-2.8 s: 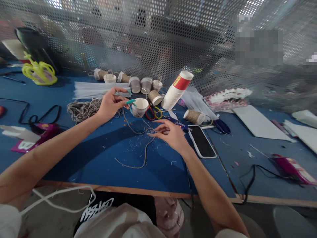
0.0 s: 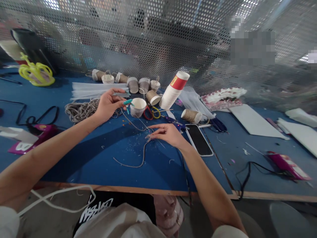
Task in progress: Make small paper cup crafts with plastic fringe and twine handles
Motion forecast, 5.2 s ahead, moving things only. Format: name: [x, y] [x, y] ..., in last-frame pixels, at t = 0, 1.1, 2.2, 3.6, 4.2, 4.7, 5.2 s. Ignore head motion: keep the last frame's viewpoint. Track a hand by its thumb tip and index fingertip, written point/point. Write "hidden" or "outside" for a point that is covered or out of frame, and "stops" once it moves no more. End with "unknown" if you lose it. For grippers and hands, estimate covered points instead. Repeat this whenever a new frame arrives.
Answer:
left hand: [129, 101]/[124, 93] [130, 102]/[125, 95] [129, 101]/[125, 94] [139, 111]/[135, 100] [138, 107]/[134, 99] [134, 102]/[131, 96] [135, 103]/[131, 95]
right hand: [150, 136]/[147, 128] [148, 135]/[148, 127] [148, 136]/[147, 122] [160, 131]/[156, 117] [158, 129]/[160, 118] [149, 138]/[147, 125] [148, 137]/[148, 125]

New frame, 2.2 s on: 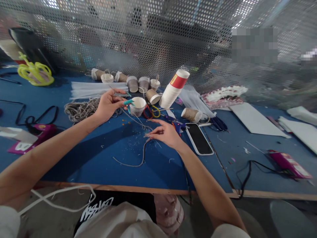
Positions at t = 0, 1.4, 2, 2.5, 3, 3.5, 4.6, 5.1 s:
thin metal wire: [132, 111] [135, 114] [133, 110] [129, 105] stops
left hand: [129, 101]/[124, 94] [138, 110]/[135, 99] [137, 106]/[134, 98] [133, 101]/[130, 95] [134, 102]/[130, 94] [133, 102]/[130, 95] [133, 103]/[130, 97] [133, 104]/[130, 98]
right hand: [147, 135]/[147, 121] [160, 130]/[156, 117] [157, 128]/[159, 117] [148, 138]/[146, 125] [148, 137]/[148, 124] [149, 138]/[146, 123] [148, 139]/[145, 126] [149, 136]/[149, 122]

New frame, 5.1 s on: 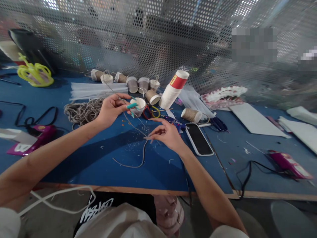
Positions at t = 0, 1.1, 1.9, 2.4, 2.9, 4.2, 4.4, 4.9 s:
left hand: [133, 104]/[130, 98] [134, 107]/[131, 101] [136, 108]/[132, 102] [135, 107]/[132, 101] [135, 107]/[132, 102] [136, 110]/[135, 105] stops
right hand: [148, 137]/[149, 122] [147, 138]/[148, 119] [146, 139]/[150, 127] [147, 141]/[147, 128] [147, 139]/[149, 126] [145, 139]/[144, 126] stops

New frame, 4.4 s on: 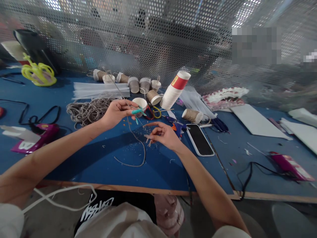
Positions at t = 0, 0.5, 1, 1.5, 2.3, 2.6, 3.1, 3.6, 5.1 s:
right hand: [146, 137]/[145, 126] [146, 136]/[145, 126] [147, 141]/[145, 130] [146, 142]/[146, 127] [146, 140]/[151, 136] [146, 140]/[149, 133] [146, 144]/[149, 139] [147, 142]/[146, 133] [146, 139]/[148, 133]

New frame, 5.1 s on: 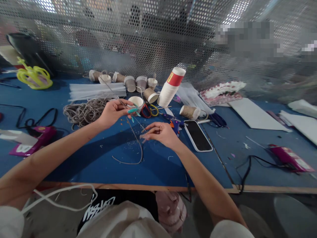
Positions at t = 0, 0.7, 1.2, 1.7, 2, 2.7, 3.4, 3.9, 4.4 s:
strand of brown twine: [140, 145] [136, 145] [136, 145] [134, 144] [134, 144] [132, 144] stops

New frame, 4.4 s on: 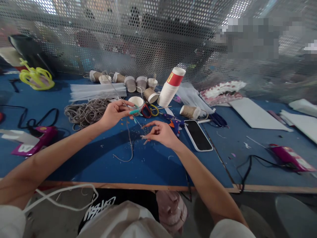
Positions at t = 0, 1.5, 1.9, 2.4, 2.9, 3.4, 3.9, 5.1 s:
thin metal wire: [127, 108] [121, 104] [124, 113] [122, 112] [120, 112] [122, 114] stops
left hand: [136, 111]/[133, 106] [133, 108]/[130, 104] [133, 113]/[130, 111] [132, 112]/[132, 111] [132, 112]/[129, 115] [133, 114]/[131, 116] [133, 115]/[133, 114] [132, 114]/[129, 115]
right hand: [143, 137]/[145, 128] [154, 116]/[150, 120] [144, 128]/[147, 125] [145, 126]/[148, 124] [144, 127]/[148, 124] [144, 128]/[144, 128] [144, 127]/[146, 131] [166, 121]/[184, 121]

